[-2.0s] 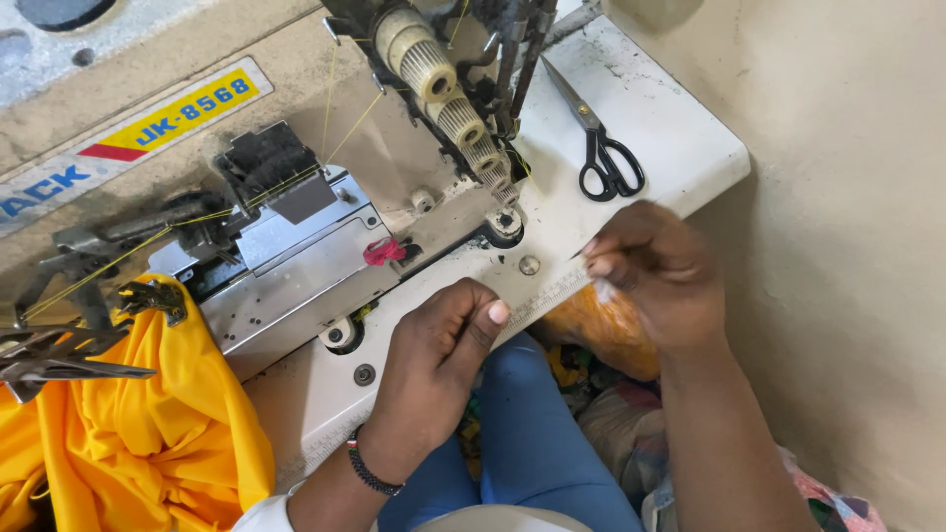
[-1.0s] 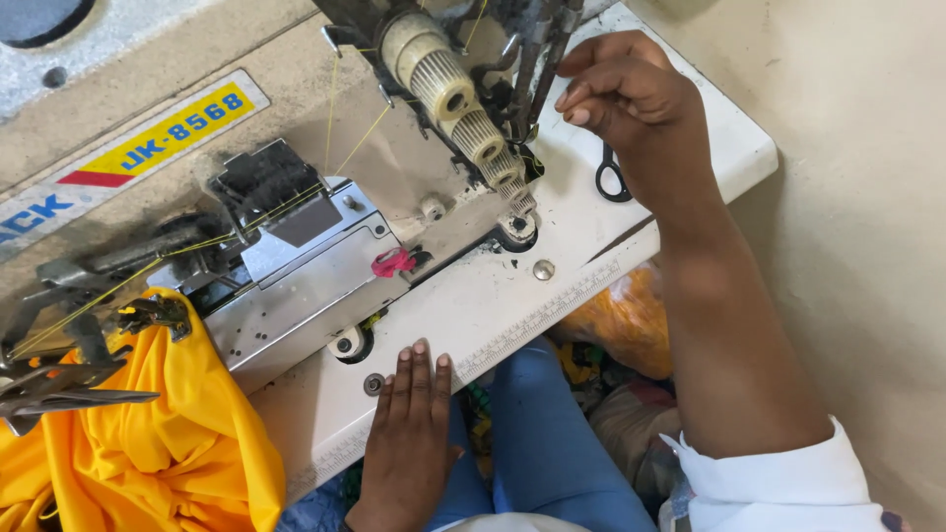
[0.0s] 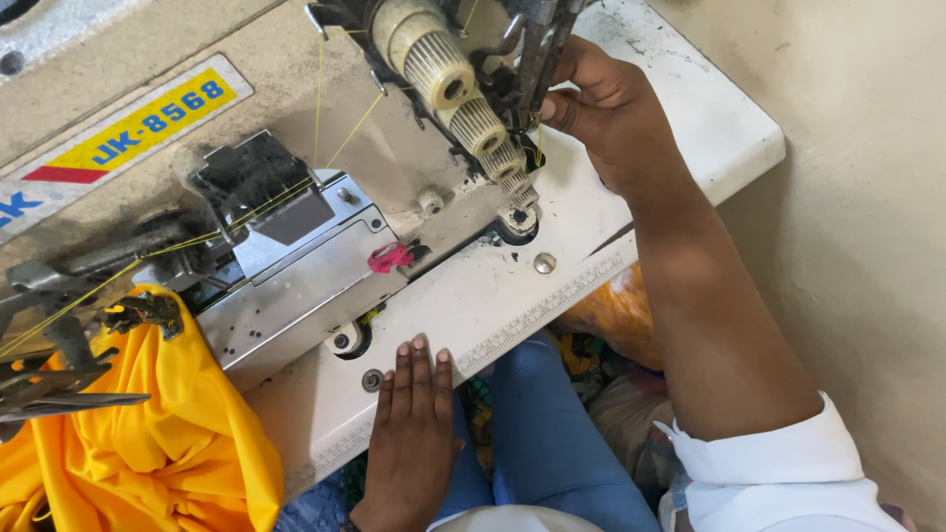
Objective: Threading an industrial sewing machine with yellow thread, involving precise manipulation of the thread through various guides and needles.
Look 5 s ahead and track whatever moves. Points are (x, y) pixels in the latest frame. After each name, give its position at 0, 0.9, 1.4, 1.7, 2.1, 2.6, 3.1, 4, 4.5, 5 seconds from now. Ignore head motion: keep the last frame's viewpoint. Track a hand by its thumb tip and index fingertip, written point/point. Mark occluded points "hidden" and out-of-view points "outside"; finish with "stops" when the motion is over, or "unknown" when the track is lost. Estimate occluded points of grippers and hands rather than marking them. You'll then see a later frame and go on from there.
yellow thread strand: (540, 133) (540, 126) (533, 140) (533, 133) (535, 134) (532, 130) (533, 148) (554, 186) (539, 162) (552, 245)
left hand: (460, 441)/(446, 353) (458, 441)/(447, 355) (445, 421)/(444, 353) (447, 422)/(442, 352) (446, 413)/(443, 352) (442, 408)/(443, 350) (441, 407)/(443, 350) (502, 397)/(509, 361) (541, 413)/(550, 381) (537, 235)/(532, 200)
right hand: (531, 104)/(520, 87) (535, 114)/(515, 101) (534, 111)/(516, 101) (533, 113)/(509, 104) (534, 120)/(514, 108) (583, 120)/(597, 104) (566, 159)/(577, 163) (595, 221)/(589, 206) (554, 170)/(550, 173) (569, 271)/(570, 262)

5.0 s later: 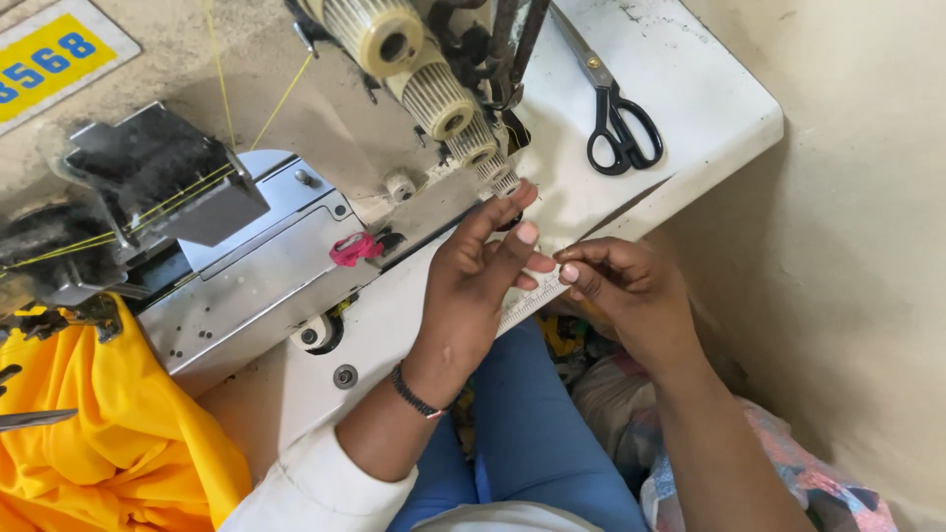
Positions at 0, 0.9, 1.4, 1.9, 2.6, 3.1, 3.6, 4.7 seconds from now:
black-handled scissors: (608, 92) (608, 92) (608, 92) (608, 92) (608, 92) (616, 102) (655, 188) (652, 234)
yellow thread strand: (544, 236) (524, 168) hidden hidden hidden hidden hidden hidden
left hand: (529, 228)/(522, 188) (514, 342)/(491, 311) unknown
right hand: (562, 265)/(563, 254) (539, 180)/(533, 169) (585, 186)/(572, 152) (561, 186)/(567, 152) (603, 180)/(606, 171) (624, 132)/(629, 98) (642, 245)/(656, 230) (619, 299)/(629, 306)

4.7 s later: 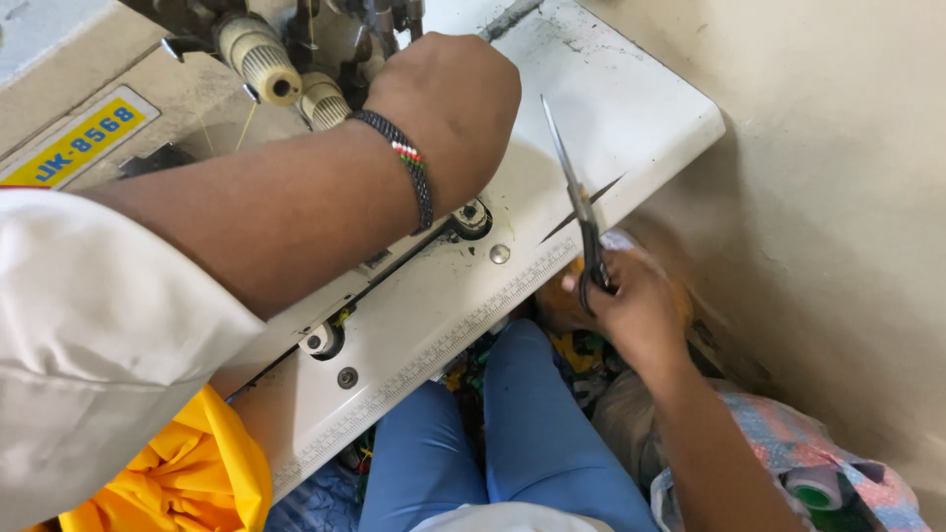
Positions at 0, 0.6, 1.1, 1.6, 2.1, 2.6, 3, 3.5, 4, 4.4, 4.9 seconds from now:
black-handled scissors: (584, 214) (580, 109) stops
yellow thread strand: hidden hidden hidden hidden hidden hidden (457, 132) (455, 128) (454, 132) (461, 128) (446, 180)
left hand: (448, 130)/(467, 147) (493, 138)/(485, 132) (448, 121)/(466, 132) (393, 96)/(417, 140) (437, 116)/(454, 140) (461, 144)/(452, 161) (441, 167)/(455, 179) (434, 269)/(436, 258) (411, 258)/(417, 248) (445, 251)/(450, 237) (438, 202)/(468, 193)
right hand: (566, 275)/(582, 284) (510, 137)/(515, 103) (467, 151)/(475, 145) (473, 156)/(470, 157) (484, 160)/(485, 158) (474, 158)/(479, 173) (472, 135)/(463, 130) (456, 124)/(460, 117) (462, 129)/(467, 121) (481, 130)/(483, 125) (459, 229)/(457, 200)

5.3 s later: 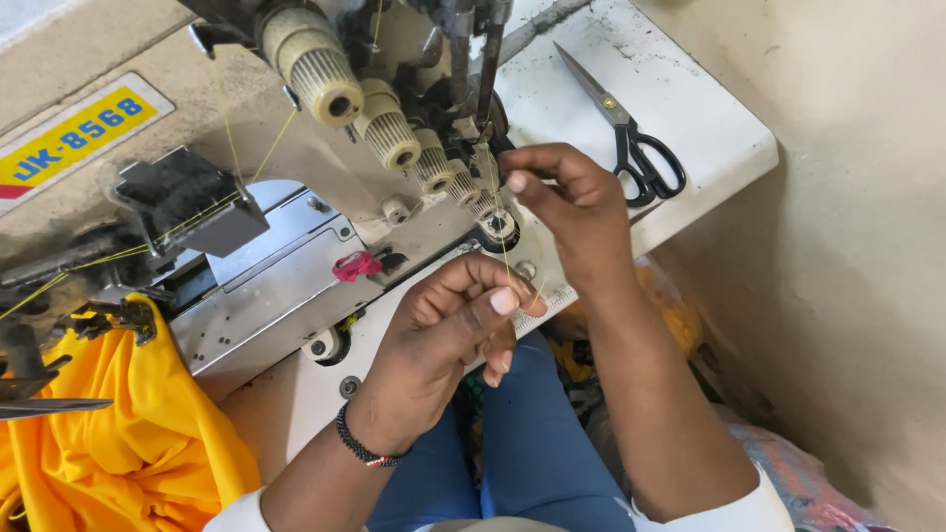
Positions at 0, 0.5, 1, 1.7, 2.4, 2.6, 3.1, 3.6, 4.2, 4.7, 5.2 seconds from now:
yellow thread strand: (504, 251) (502, 242) (501, 243) (500, 240) (503, 241) (500, 242) (504, 253) (505, 233) (553, 304) (530, 252) (521, 239)
left hand: (508, 294)/(529, 306) (508, 292)/(521, 302) (506, 288)/(520, 302) (505, 289)/(519, 302) (511, 290)/(523, 305) (505, 289)/(517, 304) (509, 292)/(518, 295) (517, 267)/(518, 274) (537, 332)/(542, 326) (523, 322)/(516, 308) (543, 303)/(568, 259)
right hand: (510, 179)/(508, 159) (482, 163)/(478, 155) (481, 165)/(480, 165) (492, 166)/(479, 156) (485, 164)/(478, 158) (491, 164)/(483, 175) (423, 252)/(419, 253) (518, 230)/(512, 201) (551, 284)/(526, 266) (578, 290)/(565, 282) (572, 290)/(568, 180)

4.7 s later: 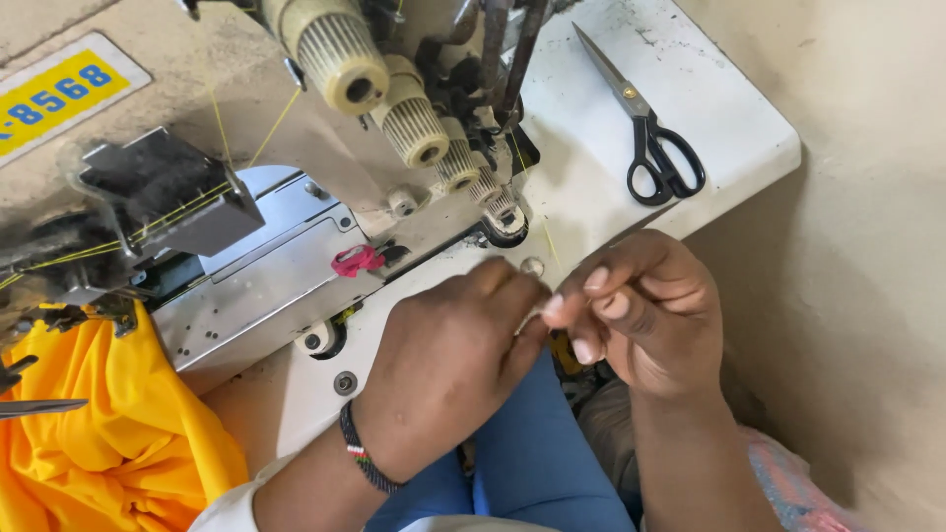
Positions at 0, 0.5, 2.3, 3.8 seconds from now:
left hand: (538, 326)/(531, 310) (570, 313)/(601, 264) (533, 274)/(541, 306) (540, 258)/(560, 251)
right hand: (606, 298)/(592, 288) (600, 297)/(599, 174) outside (620, 300)/(621, 290)

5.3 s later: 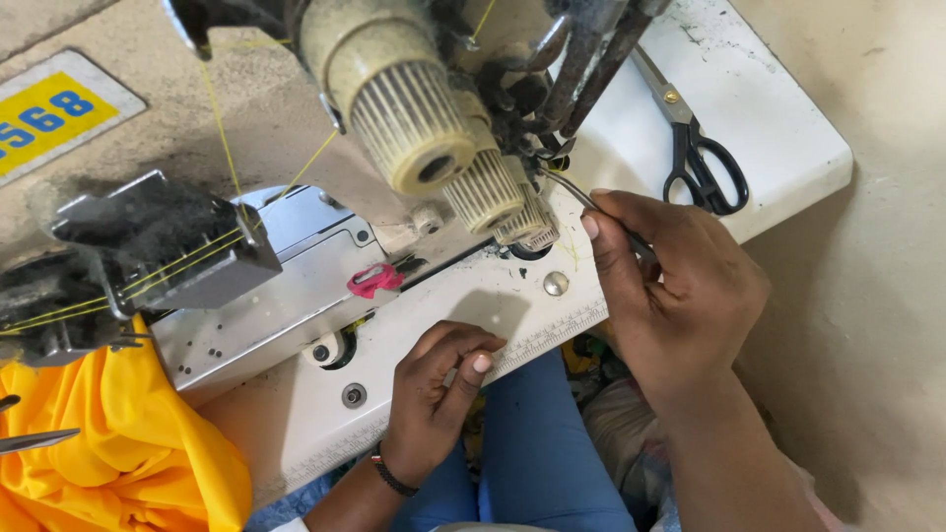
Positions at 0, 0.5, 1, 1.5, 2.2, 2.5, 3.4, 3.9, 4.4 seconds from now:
yellow thread strand: (562, 185) (550, 190) (541, 193) (540, 171) (528, 199) (528, 240) (446, 244) (485, 310) (481, 300)
metal tweezers: (609, 219) (595, 233) (593, 237) (597, 227) (578, 244) (565, 266) (627, 312) (560, 313) (542, 321)
left hand: (481, 355)/(503, 345) (476, 356)/(497, 345) (476, 349)/(498, 340) (479, 347)/(500, 338) (472, 328)/(487, 307) (480, 288)/(469, 259) (430, 275)/(462, 266) (465, 360)/(508, 357) (386, 323)/(467, 307)
right hand: (599, 217)/(610, 200) (585, 227)/(592, 211) (585, 237)/(593, 223) (580, 229)/(594, 209) (567, 245)/(572, 235) (549, 259)/(550, 248) (633, 324)/(629, 323) (527, 334)/(506, 308) (483, 331)/(480, 325)

